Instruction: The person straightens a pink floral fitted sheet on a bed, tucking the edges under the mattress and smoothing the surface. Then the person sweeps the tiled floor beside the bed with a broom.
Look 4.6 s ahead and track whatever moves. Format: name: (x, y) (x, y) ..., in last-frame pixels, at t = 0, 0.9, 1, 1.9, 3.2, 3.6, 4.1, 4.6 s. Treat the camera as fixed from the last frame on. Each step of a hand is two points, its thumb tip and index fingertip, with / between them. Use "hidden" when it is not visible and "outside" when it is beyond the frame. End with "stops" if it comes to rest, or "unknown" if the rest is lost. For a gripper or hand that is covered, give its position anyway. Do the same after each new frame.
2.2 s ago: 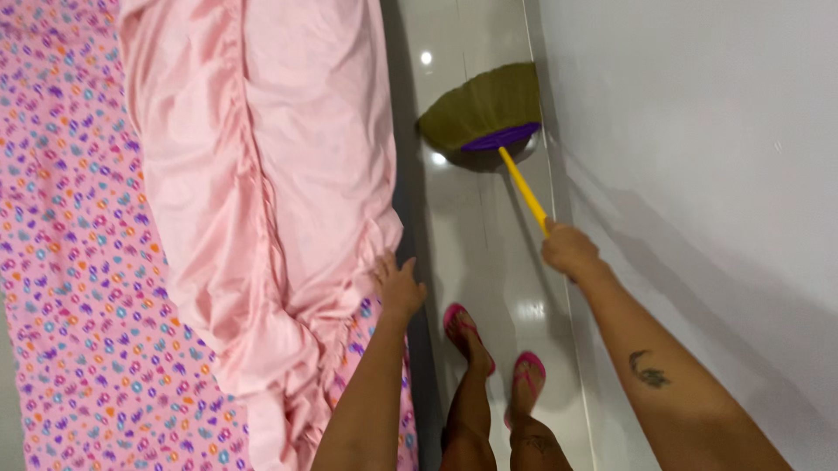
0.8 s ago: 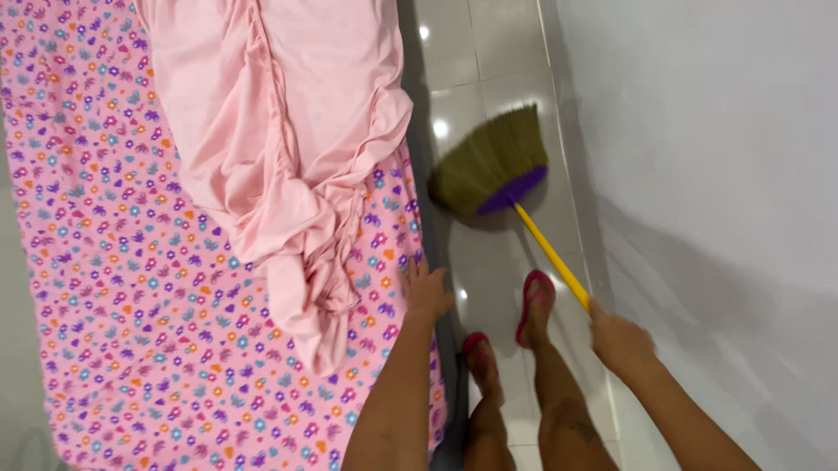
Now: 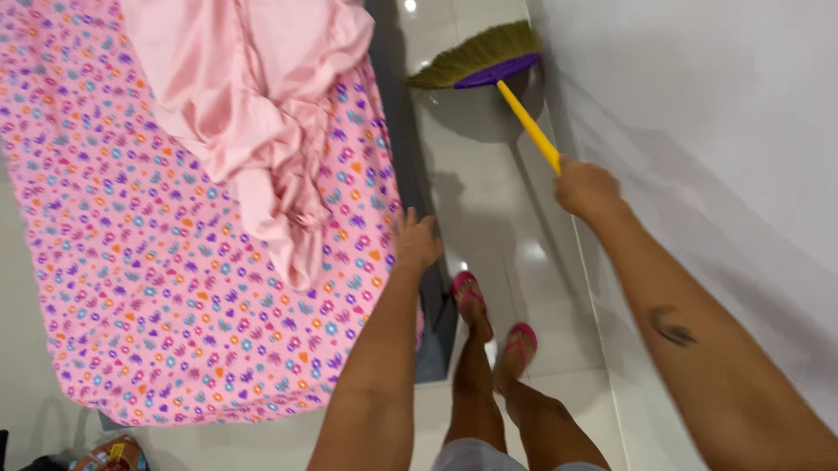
grass broom with yellow handle: (503, 88) (488, 155) (477, 148) (506, 250) (499, 326) (498, 405) (509, 380) (499, 427)
left hand: (437, 243)/(430, 218) (401, 317)/(387, 272) (403, 315)/(392, 270) (408, 292)/(406, 255) (380, 364)/(389, 325) (382, 353)/(391, 319) (383, 351)/(391, 318) (402, 359)/(414, 332)
right hand: (559, 177)/(561, 164) (575, 289)/(576, 261) (544, 265)/(547, 239) outside/(619, 431) (509, 438)/(519, 413) outside outside outside

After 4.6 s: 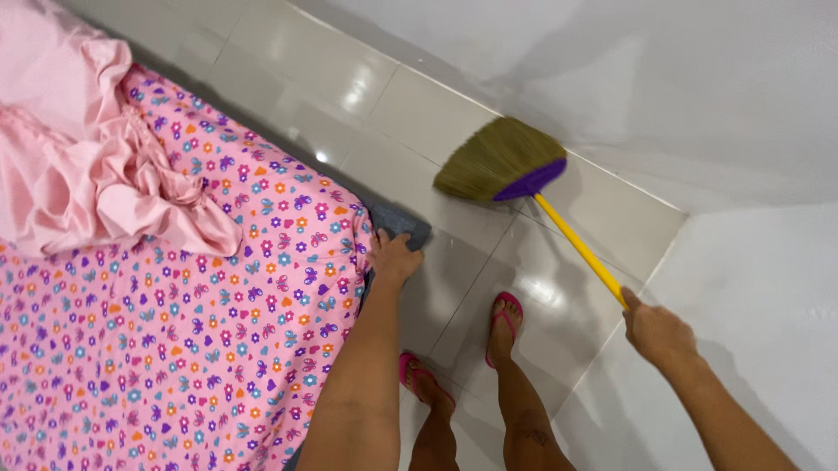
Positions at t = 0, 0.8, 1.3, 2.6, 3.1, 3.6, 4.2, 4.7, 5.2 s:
grass broom with yellow handle: (541, 200) (565, 156) (573, 240) (630, 245) (641, 205) (556, 310) (635, 207) (544, 316) (639, 212)
left hand: (417, 257)/(407, 235) (437, 254)/(429, 232) (434, 258)/(427, 235) (452, 257)/(449, 234) (431, 280)/(432, 256) (443, 288)/(444, 264) (443, 288)/(446, 262) (448, 284)/(450, 260) (445, 295)/(448, 269)
right hand: (625, 315)/(626, 289) (663, 293)/(666, 267) (693, 370)/(692, 342) (710, 416)/(715, 394) (643, 290)/(639, 294) (589, 443)/(591, 429) (651, 309)/(649, 306) (590, 470)/(596, 447) (648, 350)/(660, 329)

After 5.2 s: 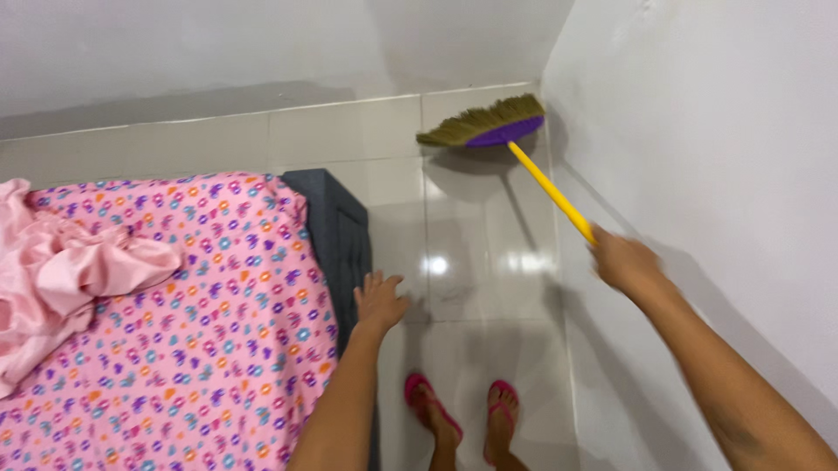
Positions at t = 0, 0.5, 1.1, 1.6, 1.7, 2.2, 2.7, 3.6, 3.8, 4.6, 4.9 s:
grass broom with yellow handle: (515, 148) (508, 179) (509, 304) (437, 222) (435, 238) (504, 329) (507, 249) (502, 334) (502, 374) (513, 438) (453, 434)
left hand: (405, 300)/(400, 278) (406, 304)/(405, 279) (401, 309)/(400, 286) (376, 323)/(374, 299) (378, 324)/(375, 300) (392, 326)/(392, 302) (397, 345)/(399, 319) (381, 405)/(384, 378) (370, 434)/(376, 406) (370, 461)/(378, 430) (369, 464)/(378, 434)
right hand: (591, 254)/(593, 233) (537, 283)/(540, 271) (648, 469)/(644, 432) (508, 307)/(504, 288) (520, 316)/(508, 297) (630, 452)/(620, 417) (582, 362)/(588, 354) (533, 428)/(542, 413) outside/(537, 467) outside outside

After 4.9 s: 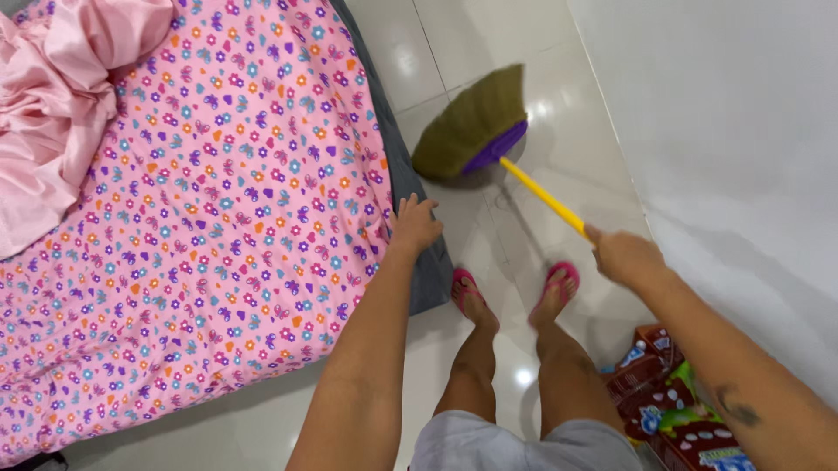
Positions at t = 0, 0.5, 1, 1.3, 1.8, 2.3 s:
grass broom with yellow handle: (507, 164) (567, 212) (619, 211) (599, 274) (648, 297) (661, 280)
left hand: (435, 227)/(433, 203) (440, 230)/(440, 207) (476, 253)/(479, 226) (473, 262)/(479, 235) (468, 267)/(475, 240) (469, 267)/(477, 240)
right hand: (599, 250)/(588, 229) (738, 407)/(729, 358) (645, 339)/(654, 318) (694, 470)/(697, 436) (662, 434)/(669, 412) outside

